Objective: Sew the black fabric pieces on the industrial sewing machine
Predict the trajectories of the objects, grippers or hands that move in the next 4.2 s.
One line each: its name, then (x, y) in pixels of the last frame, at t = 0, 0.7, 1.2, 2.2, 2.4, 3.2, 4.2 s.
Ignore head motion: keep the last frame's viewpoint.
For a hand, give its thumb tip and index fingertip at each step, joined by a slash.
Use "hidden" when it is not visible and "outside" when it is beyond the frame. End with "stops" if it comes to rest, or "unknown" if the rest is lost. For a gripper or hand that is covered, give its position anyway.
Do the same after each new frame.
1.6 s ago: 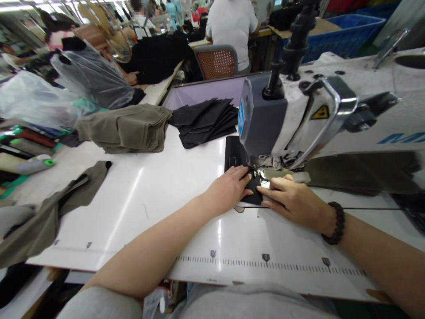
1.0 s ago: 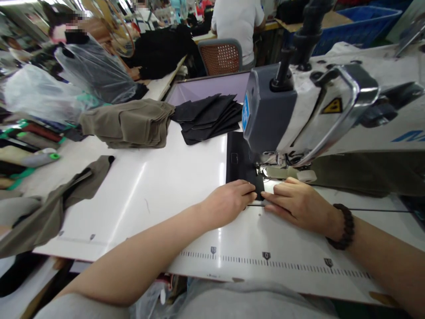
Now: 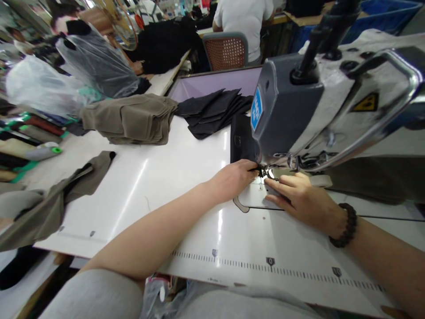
black fabric piece: (244, 145) (224, 188) (227, 187) (225, 161) (225, 160) (247, 201) (246, 167)
left hand: (258, 178)/(257, 178) (262, 222)/(260, 216) (260, 217)/(266, 207) (256, 182)/(259, 180) (248, 177)/(255, 168) (244, 219)/(248, 201) (257, 194)/(258, 172)
right hand: (270, 196)/(266, 183) (276, 219)/(270, 208) (273, 220)/(268, 209) (268, 198)/(264, 184) (267, 199)/(265, 183) (276, 214)/(268, 207) (268, 201)/(263, 191)

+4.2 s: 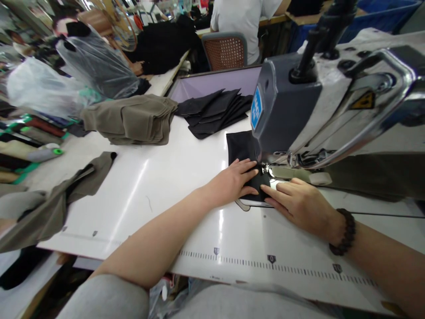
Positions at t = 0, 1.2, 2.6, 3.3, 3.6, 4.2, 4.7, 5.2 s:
black fabric piece: (246, 166) (248, 164) (244, 147) (228, 190) (228, 188) (225, 167) (224, 158) (216, 135)
left hand: (258, 193)/(258, 171) (255, 189)/(257, 171) (258, 179)/(260, 176) (264, 213)/(262, 209) (262, 213)/(263, 208) (258, 188)/(261, 185) (257, 175)/(259, 174) (236, 159)/(240, 157)
right hand: (268, 199)/(263, 189) (267, 200)/(263, 189) (270, 194)/(265, 185) (275, 206)/(270, 199) (273, 215)/(271, 208) (271, 196)/(266, 184) (270, 195)/(266, 183) (274, 195)/(265, 185)

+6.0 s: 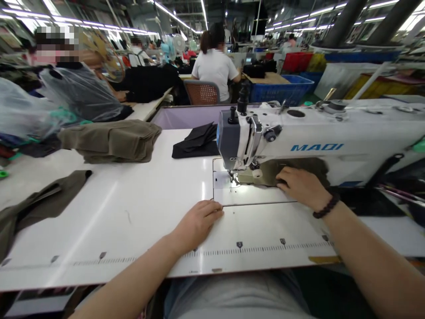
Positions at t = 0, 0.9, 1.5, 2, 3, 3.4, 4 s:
black and olive two-sided fabric piece: (296, 172) (265, 239) (209, 211) (219, 213) (213, 215) stops
left hand: (216, 216)/(225, 215) (240, 257)/(252, 246) (184, 228)/(194, 226) (184, 223)/(193, 217) (182, 222)/(187, 211) stops
right hand: (280, 181)/(279, 182) (274, 276)/(261, 274) (249, 223)/(242, 223) (244, 217)/(245, 205) (243, 217)/(239, 214) stops

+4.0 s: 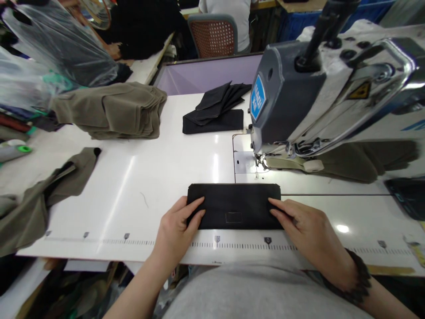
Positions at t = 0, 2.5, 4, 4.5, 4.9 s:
black and olive two-sided fabric piece: (234, 206) (242, 213) hidden hidden (228, 216)

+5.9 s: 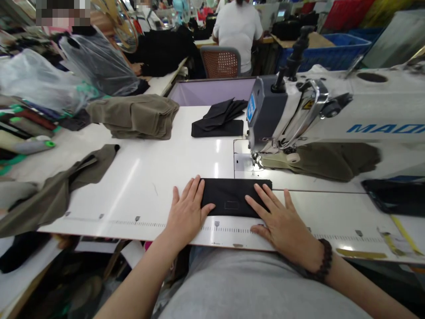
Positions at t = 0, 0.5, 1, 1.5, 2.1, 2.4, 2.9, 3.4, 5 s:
black and olive two-sided fabric piece: (235, 197) (229, 184) (241, 162) (241, 159) (242, 158) (243, 157) (243, 156) (241, 151) (225, 148)
left hand: (212, 202)/(205, 182) (212, 177)/(218, 171) (245, 179)/(250, 173) (248, 180)/(251, 170) (247, 177)/(252, 167) (247, 176)/(252, 167) (250, 182)/(253, 181) (250, 176)/(252, 174) (247, 168)/(246, 168)
right hand: (251, 224)/(246, 198) (257, 210)/(249, 203) (264, 189)/(257, 188) (262, 186)/(256, 180) (262, 185)/(256, 179) (261, 184)/(256, 178) (262, 189)/(257, 185) (261, 182)/(257, 176) unknown

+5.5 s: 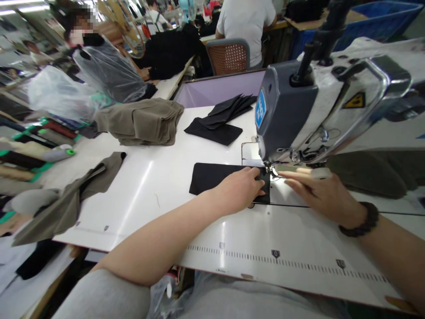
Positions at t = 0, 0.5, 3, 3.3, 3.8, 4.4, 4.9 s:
black and olive two-sided fabric piece: (229, 182) (232, 186) (241, 180) (253, 199) (252, 172) (252, 164) (252, 164)
left hand: (264, 191)/(259, 187) (267, 196)/(262, 190) (215, 174)/(228, 146) (237, 197)/(243, 185) (265, 190)/(258, 172) (261, 181)/(261, 165) (261, 181)/(260, 165)
right hand: (288, 180)/(281, 177) (277, 194)/(269, 186) (277, 191)/(270, 183) (278, 195)/(270, 188) (276, 200)/(271, 193) (274, 193)/(268, 183) (273, 193)/(268, 183)

